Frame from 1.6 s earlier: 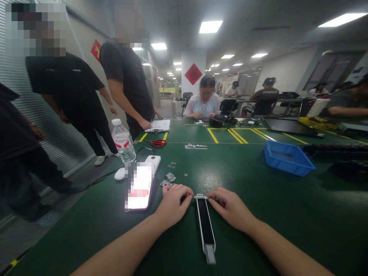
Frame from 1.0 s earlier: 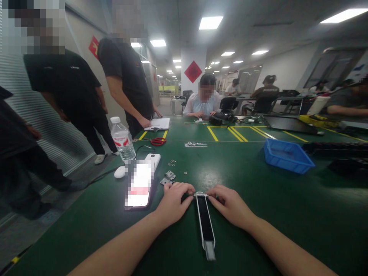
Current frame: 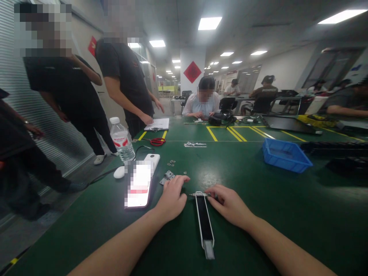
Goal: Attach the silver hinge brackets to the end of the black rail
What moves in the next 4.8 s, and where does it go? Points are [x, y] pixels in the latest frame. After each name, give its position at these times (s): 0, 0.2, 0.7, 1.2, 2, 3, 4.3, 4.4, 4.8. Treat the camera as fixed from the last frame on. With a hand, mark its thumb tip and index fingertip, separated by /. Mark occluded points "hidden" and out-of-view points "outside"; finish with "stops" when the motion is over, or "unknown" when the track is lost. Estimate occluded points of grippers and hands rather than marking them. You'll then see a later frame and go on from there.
small metal nut: [185, 172] [185, 173] [185, 181] hidden hidden hidden hidden hidden hidden
left hand: [182, 195]/[191, 181] [180, 185]/[188, 170] [182, 185]/[189, 174] [181, 189]/[189, 180] [182, 186]/[185, 188] [199, 200]/[205, 199] [187, 197]/[191, 198] stops
right hand: [209, 198]/[204, 196] [210, 197]/[204, 196] [209, 197]/[204, 196] [210, 198]/[205, 196] [210, 198]/[205, 197] [202, 202]/[202, 203] [210, 197]/[210, 196] stops

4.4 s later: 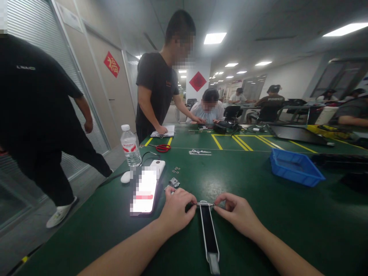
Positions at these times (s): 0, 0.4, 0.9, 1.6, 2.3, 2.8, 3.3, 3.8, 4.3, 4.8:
left hand: [193, 206]/[197, 207] [193, 206]/[196, 207] [194, 205]/[196, 207] [195, 205]/[197, 206] [184, 197]/[186, 181] [176, 192]/[180, 178] [173, 191]/[179, 181] [172, 194]/[178, 185] [174, 198]/[179, 186] [187, 213]/[189, 208]

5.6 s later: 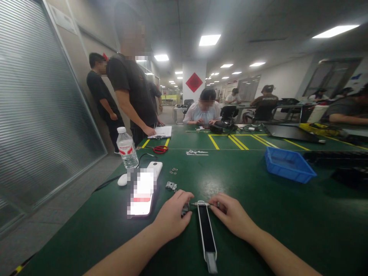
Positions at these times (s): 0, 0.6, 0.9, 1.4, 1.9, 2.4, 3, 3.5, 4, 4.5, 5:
silver hinge bracket: [171, 186] [171, 186] [171, 186] [171, 186] [171, 186] [171, 186] [173, 191] [182, 187] [207, 212] [212, 203] [216, 206]
left hand: [187, 214]/[195, 201] [186, 212]/[195, 201] [189, 213]/[196, 204] [192, 214]/[197, 207] [193, 214]/[196, 207] [184, 205]/[192, 199] [167, 199]/[177, 188] [174, 195]/[184, 189] [205, 221]/[207, 219] [196, 210]/[202, 208] [191, 207]/[195, 206]
right hand: [212, 206]/[208, 208] [212, 205]/[211, 210] [212, 206]/[211, 210] [212, 206]/[211, 210] [211, 206]/[210, 209] [212, 207]/[208, 208] [212, 207]/[208, 209] [212, 208]/[209, 209] [213, 207]/[208, 202] [215, 203]/[213, 196] [221, 206]/[217, 200]

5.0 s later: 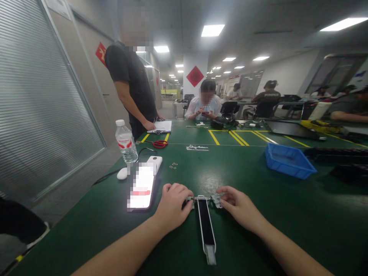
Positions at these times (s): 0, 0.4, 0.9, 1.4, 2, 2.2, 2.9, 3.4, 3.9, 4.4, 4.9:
left hand: [191, 201]/[194, 200] [191, 201]/[194, 201] [191, 201]/[194, 201] [192, 201]/[194, 201] [178, 196]/[183, 185] [176, 193]/[182, 188] [189, 198]/[192, 199] [192, 201]/[193, 199] [192, 201]/[192, 200] [193, 201]/[193, 201] [190, 199]/[193, 199]
right hand: [221, 200]/[216, 194] [219, 201]/[213, 195] [215, 202]/[208, 200] stops

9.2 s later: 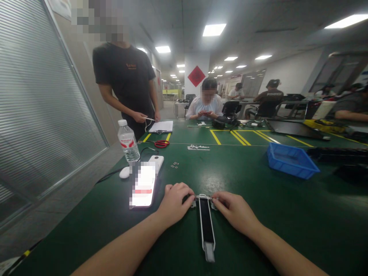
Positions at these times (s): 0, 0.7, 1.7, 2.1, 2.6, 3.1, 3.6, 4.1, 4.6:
left hand: [193, 197]/[195, 199] [192, 198]/[194, 199] [193, 195]/[195, 199] [195, 197]/[197, 196] [194, 197]/[197, 197] [193, 196]/[195, 199] [192, 198]/[195, 199] [194, 201]/[196, 198] [178, 187]/[183, 183]

